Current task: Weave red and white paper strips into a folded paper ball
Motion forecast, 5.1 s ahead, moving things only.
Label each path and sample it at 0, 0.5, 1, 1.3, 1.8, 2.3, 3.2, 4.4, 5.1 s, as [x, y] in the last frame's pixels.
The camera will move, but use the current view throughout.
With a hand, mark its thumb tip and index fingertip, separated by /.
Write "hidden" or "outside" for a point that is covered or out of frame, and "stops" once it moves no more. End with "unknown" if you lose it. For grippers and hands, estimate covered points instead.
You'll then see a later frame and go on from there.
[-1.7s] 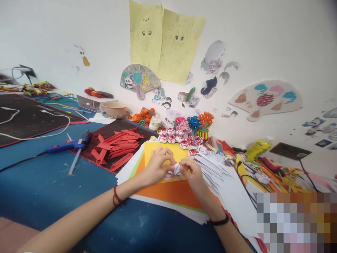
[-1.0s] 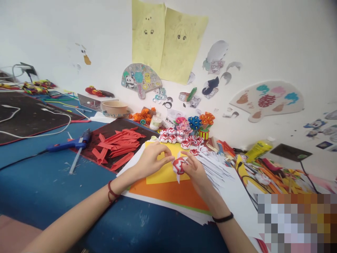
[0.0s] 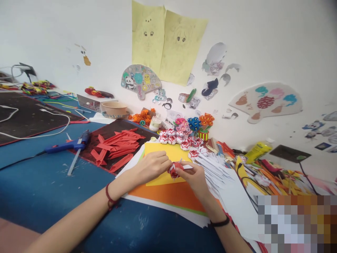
red and white woven paper ball: [176, 169] [179, 170] [182, 170] [183, 169] [182, 172] [181, 177] [174, 162] [179, 164] [177, 163]
left hand: [172, 165]/[165, 169] [174, 165]/[166, 171] [174, 172]/[168, 176] [174, 166]/[173, 169] [180, 169]/[173, 169] [180, 175]/[179, 168] [174, 156]/[169, 159] [177, 163]/[175, 166] [174, 169]/[175, 169]
right hand: [175, 169]/[176, 166] [170, 174]/[175, 164] [173, 175]/[177, 166] [174, 173]/[178, 156] [174, 176]/[181, 150] [187, 175]/[176, 152] [184, 164]/[185, 150] [176, 167]/[181, 160] [181, 170]/[178, 175]

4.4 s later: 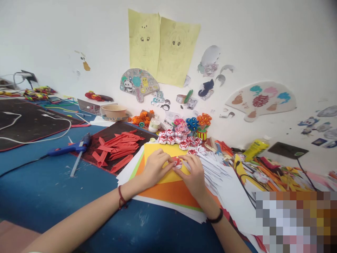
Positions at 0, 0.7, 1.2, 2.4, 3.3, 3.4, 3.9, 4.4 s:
left hand: [176, 162]/[173, 164] [173, 168]/[174, 168] [174, 175]/[171, 176] [175, 166]/[174, 167] [175, 162]/[169, 166] [172, 160]/[169, 164] [171, 160]/[167, 164] [173, 163]/[169, 165]
right hand: [175, 166]/[179, 158] [179, 168]/[177, 173] [178, 172]/[176, 181] [180, 164]/[180, 170] [173, 169]/[181, 155] [175, 166]/[185, 150] [173, 167]/[172, 161] [174, 166]/[175, 161]

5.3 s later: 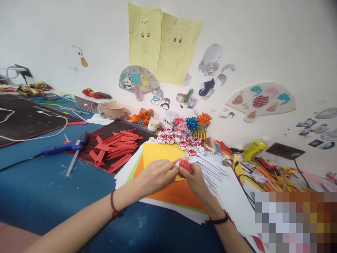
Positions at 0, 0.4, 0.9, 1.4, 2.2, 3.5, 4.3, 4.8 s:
red and white woven paper ball: [184, 167] [181, 173] [184, 179] [175, 165] [175, 161] [173, 160] [176, 168] [177, 168]
left hand: [176, 172]/[172, 178] [182, 169]/[172, 172] [180, 172]/[177, 162] [175, 160]/[171, 161] [174, 161]/[172, 164] [174, 166]/[172, 168] stops
right hand: [178, 166]/[177, 168] [185, 164]/[176, 176] [188, 161]/[175, 179] [171, 169]/[174, 156] [174, 165]/[181, 154] [177, 167]/[175, 171] [180, 165]/[179, 170] [184, 158]/[171, 163]

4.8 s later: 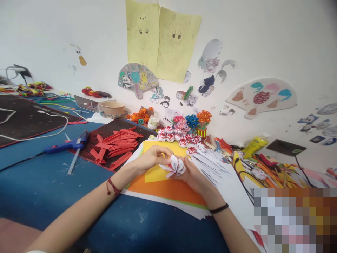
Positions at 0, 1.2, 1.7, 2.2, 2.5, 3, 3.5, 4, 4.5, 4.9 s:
red and white woven paper ball: [176, 165] [173, 164] [178, 162] [179, 164] [178, 165] [178, 167] [180, 171] [180, 162] [173, 162] [174, 165]
left hand: [175, 163]/[171, 163] [168, 154]/[163, 158] [171, 163]/[166, 165] [176, 166]/[174, 169] [180, 173]/[178, 174] [176, 158]/[171, 165] [180, 167]/[179, 161] [178, 162]/[177, 159] [175, 164]/[175, 163] [173, 163]/[173, 164]
right hand: [184, 155]/[171, 160] [176, 164]/[171, 155] [174, 164]/[173, 157] [179, 156]/[175, 160] [181, 157]/[175, 160] [180, 156]/[172, 159] [184, 154]/[172, 161] [182, 155]/[175, 162] [174, 163]/[175, 160] [177, 164]/[176, 166]

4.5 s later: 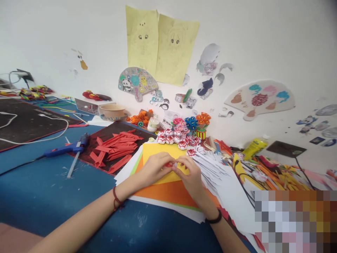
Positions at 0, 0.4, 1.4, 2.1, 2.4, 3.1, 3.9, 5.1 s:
red and white woven paper ball: [173, 164] [174, 168] [174, 164] [175, 164] [175, 168] [174, 166] [177, 164] [179, 168]
left hand: [174, 167]/[175, 166] [173, 166]/[173, 167] [173, 171]/[171, 172] [176, 167]/[173, 169] [176, 163]/[174, 167] [176, 161]/[173, 165] [176, 164]/[172, 163] [177, 161]/[173, 166]
right hand: [173, 166]/[174, 163] [176, 167]/[175, 169] [178, 171]/[177, 176] [178, 168]/[177, 173] [179, 166]/[179, 170] [178, 161]/[173, 157] [183, 154]/[172, 156] [180, 157]/[172, 155]

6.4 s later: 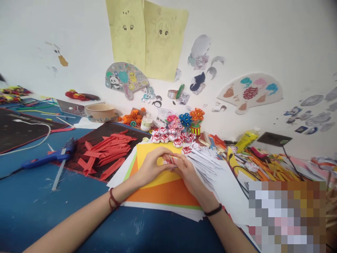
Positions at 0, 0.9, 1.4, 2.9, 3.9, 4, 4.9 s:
red and white woven paper ball: [170, 162] [172, 161] [170, 160] [169, 162] [173, 168] [173, 170] [170, 166]
left hand: [174, 164]/[172, 157] [174, 163]/[173, 162] [169, 161]/[167, 164] [170, 167]/[167, 168] [171, 163]/[169, 167] [171, 164]/[170, 168] [169, 161]/[168, 165]
right hand: [174, 159]/[172, 155] [175, 161]/[174, 154] [170, 165]/[176, 154] [172, 167]/[171, 169] [173, 164]/[176, 168] [174, 165]/[175, 169] [172, 161]/[167, 160]

